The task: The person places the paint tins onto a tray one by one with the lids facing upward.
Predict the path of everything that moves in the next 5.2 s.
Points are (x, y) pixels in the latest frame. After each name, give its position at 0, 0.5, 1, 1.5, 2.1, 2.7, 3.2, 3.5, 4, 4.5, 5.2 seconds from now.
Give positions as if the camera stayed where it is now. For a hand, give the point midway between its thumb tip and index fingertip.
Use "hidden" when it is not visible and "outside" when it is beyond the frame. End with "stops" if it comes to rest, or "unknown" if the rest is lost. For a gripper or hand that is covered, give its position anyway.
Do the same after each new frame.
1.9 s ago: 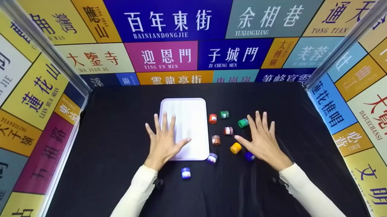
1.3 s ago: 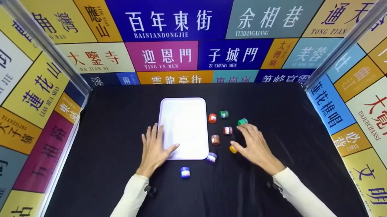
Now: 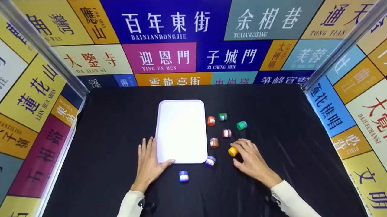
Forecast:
yellow paint tin: (233, 151) (231, 149) (224, 144) (209, 143) (191, 142) (173, 144) (171, 137) stops
right hand: (236, 149) (234, 147) (226, 142) (210, 141) (193, 141) (176, 143) (173, 136) (172, 133) (174, 133) (185, 132) (204, 136)

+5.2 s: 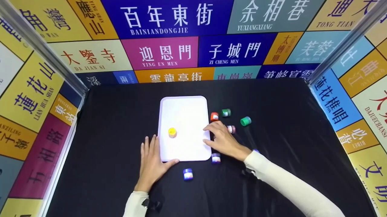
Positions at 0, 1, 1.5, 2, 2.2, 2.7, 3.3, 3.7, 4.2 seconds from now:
brown paint tin: (218, 139) (218, 139) (217, 140) (220, 143) (220, 142) (220, 141) (213, 139) (206, 135) (193, 129)
right hand: (208, 133) (223, 133) (221, 135) (221, 140) (222, 141) (221, 140) (215, 138) (209, 134) (196, 128)

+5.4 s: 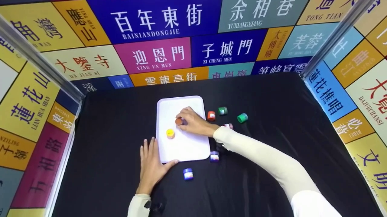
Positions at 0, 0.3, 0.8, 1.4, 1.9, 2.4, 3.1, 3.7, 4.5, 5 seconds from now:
right hand: (181, 121) (179, 121) (177, 121) (187, 121) (198, 121) (208, 121) (218, 125) (225, 126) (232, 127) (231, 129)

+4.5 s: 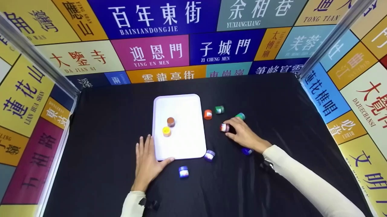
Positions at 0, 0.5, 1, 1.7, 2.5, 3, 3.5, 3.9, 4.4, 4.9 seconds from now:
dark red paint tin: (224, 128) (224, 129) (224, 130) (222, 129) (212, 128) (202, 132) (189, 139) (178, 141) (173, 141) (170, 141)
right hand: (228, 126) (228, 127) (227, 128) (227, 128) (215, 127) (206, 130) (193, 137) (181, 139) (177, 138) (172, 138)

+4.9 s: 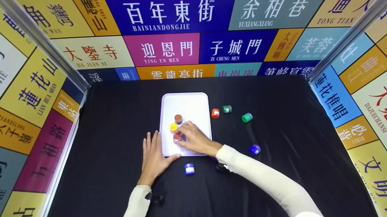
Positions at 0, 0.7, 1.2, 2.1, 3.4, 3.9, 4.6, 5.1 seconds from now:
purple paint tin: (215, 155) (215, 155) (215, 155) (216, 152) (217, 154) (217, 153) (217, 148) (216, 146)
right hand: (180, 135) (190, 135) (200, 139) (213, 148) (221, 152) (222, 150) (222, 146) (219, 144)

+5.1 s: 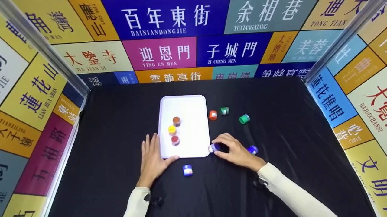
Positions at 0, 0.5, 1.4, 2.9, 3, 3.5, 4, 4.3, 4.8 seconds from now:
purple paint tin: (214, 148) (210, 144) (190, 143) (188, 139) stops
right hand: (217, 145) (212, 141) (193, 141) (194, 137) (194, 138) (195, 143) (191, 157) (190, 160) (190, 164)

